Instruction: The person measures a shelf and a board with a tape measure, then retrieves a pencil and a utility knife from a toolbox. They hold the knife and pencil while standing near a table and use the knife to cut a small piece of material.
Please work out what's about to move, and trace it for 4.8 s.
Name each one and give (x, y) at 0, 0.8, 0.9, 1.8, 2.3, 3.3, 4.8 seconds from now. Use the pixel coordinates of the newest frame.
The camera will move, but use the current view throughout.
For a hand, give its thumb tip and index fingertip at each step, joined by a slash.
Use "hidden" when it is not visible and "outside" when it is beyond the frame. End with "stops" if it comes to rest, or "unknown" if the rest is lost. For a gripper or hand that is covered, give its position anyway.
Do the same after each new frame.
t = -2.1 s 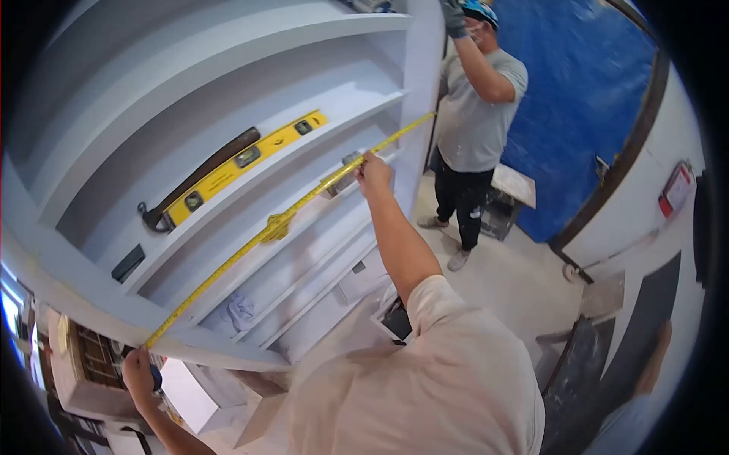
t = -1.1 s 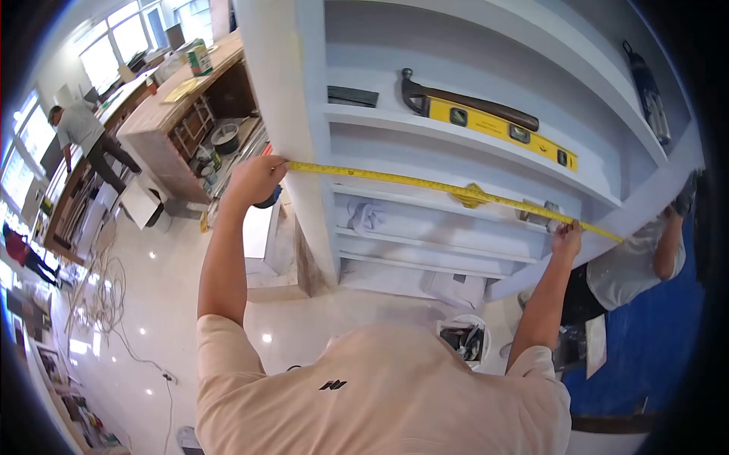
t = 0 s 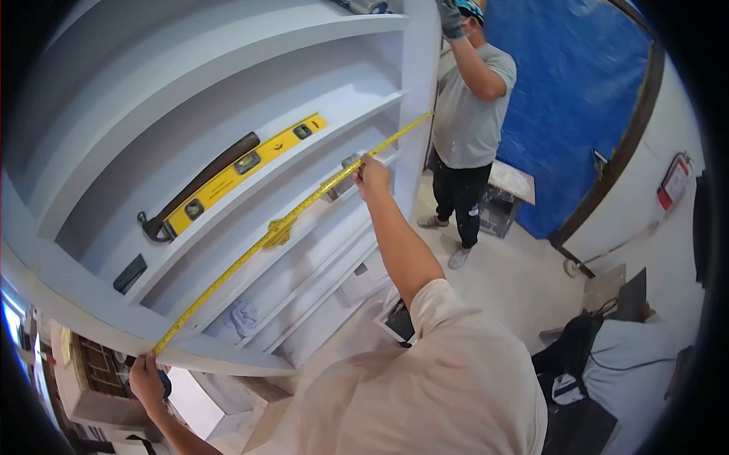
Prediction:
tape measure with yellow blade: (161, 381) (159, 382) (156, 381) (182, 397) outside hidden hidden
left hand: (149, 354)/(148, 362) (150, 356)/(150, 360) (149, 357)/(150, 362) (164, 379)/(169, 388) outside outside unknown
right hand: (366, 155)/(362, 159) (363, 160)/(362, 162) (362, 165)/(362, 164) (377, 160)/(372, 161) (215, 379)/(218, 385) unknown

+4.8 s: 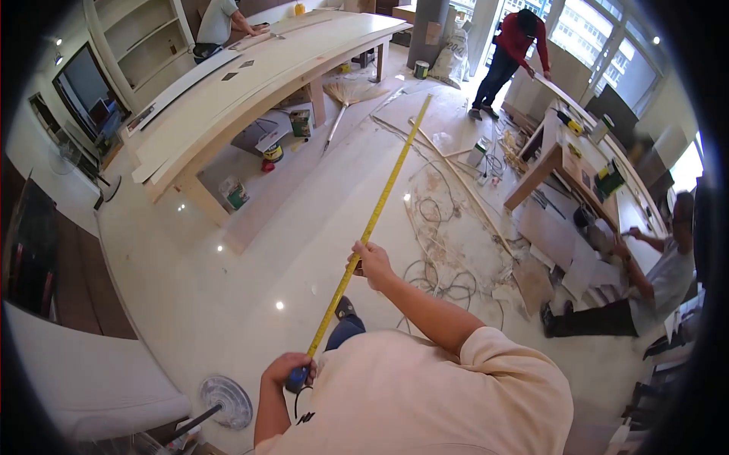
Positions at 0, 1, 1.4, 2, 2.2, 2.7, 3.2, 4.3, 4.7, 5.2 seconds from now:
tape measure with yellow blade: (298, 377) (315, 66) (308, 63) (307, 65) (307, 65) (311, 66) (314, 66) (298, 63) stops
large cream laminate sheet: (256, 75) (256, 75) (256, 75) (256, 75) (256, 75) (247, 76) (245, 83) (268, 58) stops
narrow cream laminate strip: (273, 86) (273, 86) (273, 86) (291, 80) (290, 80) (265, 99) (266, 106) (289, 75) stops
left hand: (308, 360)/(313, 368) (215, 123)/(221, 128) (211, 120)/(215, 131) (212, 124)/(218, 132) (213, 124)/(219, 135) (231, 109)/(227, 111) (229, 114)/(227, 116) (206, 123)/(209, 123) (209, 128)/(213, 130) (210, 114)/(215, 116)
right hand: (357, 243)/(353, 251) (316, 57)/(313, 60) (311, 56)/(309, 58) (312, 58)/(311, 60) (312, 57)/(311, 60) (313, 61)/(312, 61) (312, 69)/(310, 68) (301, 57)/(302, 58) stops

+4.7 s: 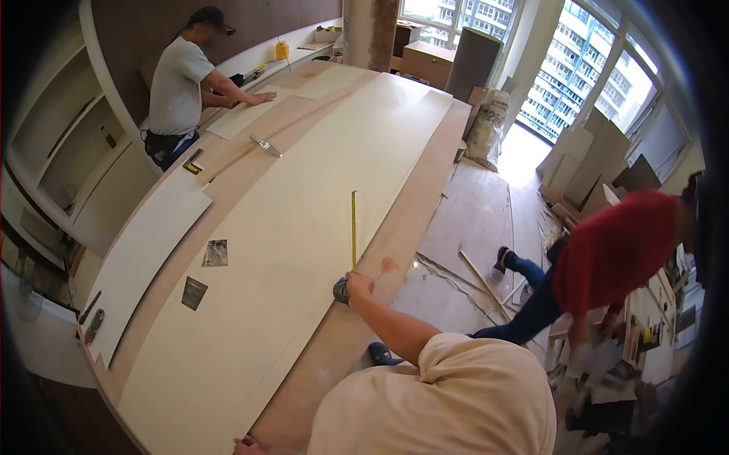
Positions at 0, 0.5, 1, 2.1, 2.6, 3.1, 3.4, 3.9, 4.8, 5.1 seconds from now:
tape measure with yellow blade: (343, 290) (341, 288) (339, 286) (336, 282) (387, 284) (453, 240) (445, 229) (446, 236) (482, 230) (491, 215)
large cream laminate sheet: (279, 253) (276, 252) (276, 247) (270, 252) (261, 278) (287, 248) stops
narrow cream laminate strip: (319, 275) (316, 275) (318, 274) (311, 280) (297, 309) (286, 312) (286, 313) (317, 283) (409, 200) (409, 202)
left hand: (237, 434)/(244, 433) (236, 437)/(245, 436) (234, 435)/(243, 434) (230, 433)/(233, 431) (245, 420)/(252, 422) (299, 270)/(272, 265) (297, 267)/(274, 268) (315, 255)/(301, 258) (330, 269)/(324, 266) (333, 273)/(326, 271)
right hand: (347, 274)/(347, 274) (346, 271)/(347, 273) (345, 271)/(345, 272) (344, 273)/(347, 276) (380, 266)/(379, 268) (441, 219)/(434, 226) (435, 209)/(428, 215) (435, 219)/(429, 221) (486, 211)/(477, 216) (493, 197)/(486, 203)

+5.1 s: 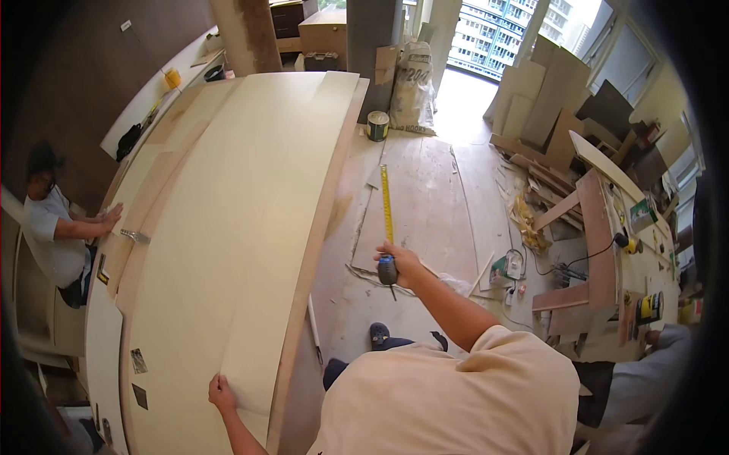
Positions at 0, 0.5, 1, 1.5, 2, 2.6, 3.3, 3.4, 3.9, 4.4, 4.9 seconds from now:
tape measure with yellow blade: (387, 270) (358, 273) (278, 299) (293, 350) (297, 377) (280, 382) (260, 360) (245, 358) (244, 367) hidden hidden
narrow cream laminate strip: (277, 273) (279, 269) outside stops
left hand: (222, 378)/(217, 375) (224, 389)/(219, 385) (273, 273)/(279, 261) (293, 322)/(301, 332) (272, 369)/(283, 360) (260, 385)/(264, 375) (255, 355)/(239, 358) (248, 353)/(228, 365) (265, 394)/(256, 398) outside outside
right hand: (387, 241)/(378, 251) (355, 243)/(347, 252) (266, 265)/(264, 273) (294, 147)/(290, 156) (224, 283)/(234, 294) (229, 349)/(244, 351) (232, 327)/(247, 333) (237, 335)/(251, 340) (236, 359)/(232, 356) outside outside

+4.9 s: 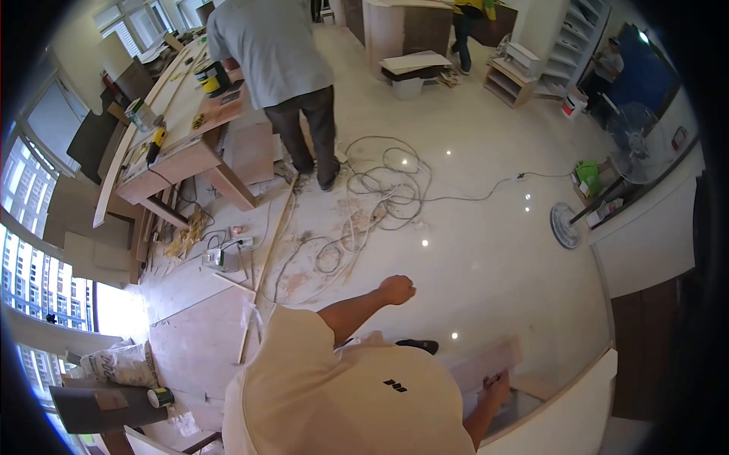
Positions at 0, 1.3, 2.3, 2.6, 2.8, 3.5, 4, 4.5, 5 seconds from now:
left hand: (411, 293)/(404, 292) (555, 234)/(553, 233) (632, 290)/(630, 291) (632, 329)/(630, 328) (633, 367)/(631, 365) (616, 386)/(614, 386) (623, 401)/(622, 399) unknown
right hand: (506, 371)/(501, 372) (608, 364)/(604, 366) (608, 377)/(601, 391) (608, 380)/(599, 395) (606, 384)/(596, 400) (596, 399)/(586, 407) (582, 405)/(574, 406) outside unknown

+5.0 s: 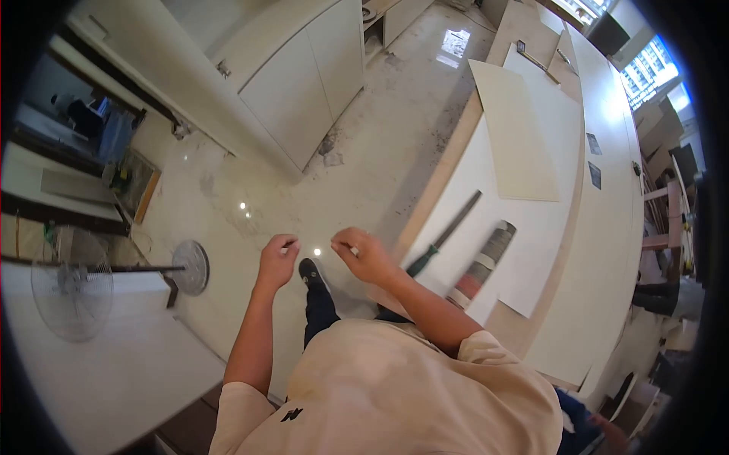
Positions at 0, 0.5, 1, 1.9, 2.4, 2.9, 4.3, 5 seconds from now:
white cabinet door: (287, 102) (287, 102) (288, 99) (294, 92) (307, 111) (292, 130) (290, 156) (288, 144)
black toolbox with yellow handle: hidden hidden hidden (293, 113) (293, 113) (293, 113) (291, 121) (315, 113)
left hand: (296, 243)/(294, 238) (284, 80)/(281, 70) (293, 66)/(286, 57) (309, 55)/(299, 54) (321, 67)/(298, 76) (319, 114)/(316, 123) (326, 129)/(329, 148) (317, 129)/(311, 144)
right hand: (341, 244)/(340, 241) (336, 178)/(338, 180) (383, 71)/(382, 71) (322, 39)/(321, 39) (337, 59)/(339, 69) (317, 92)/(314, 93) (291, 116)/(288, 114) (313, 107)/(312, 112)

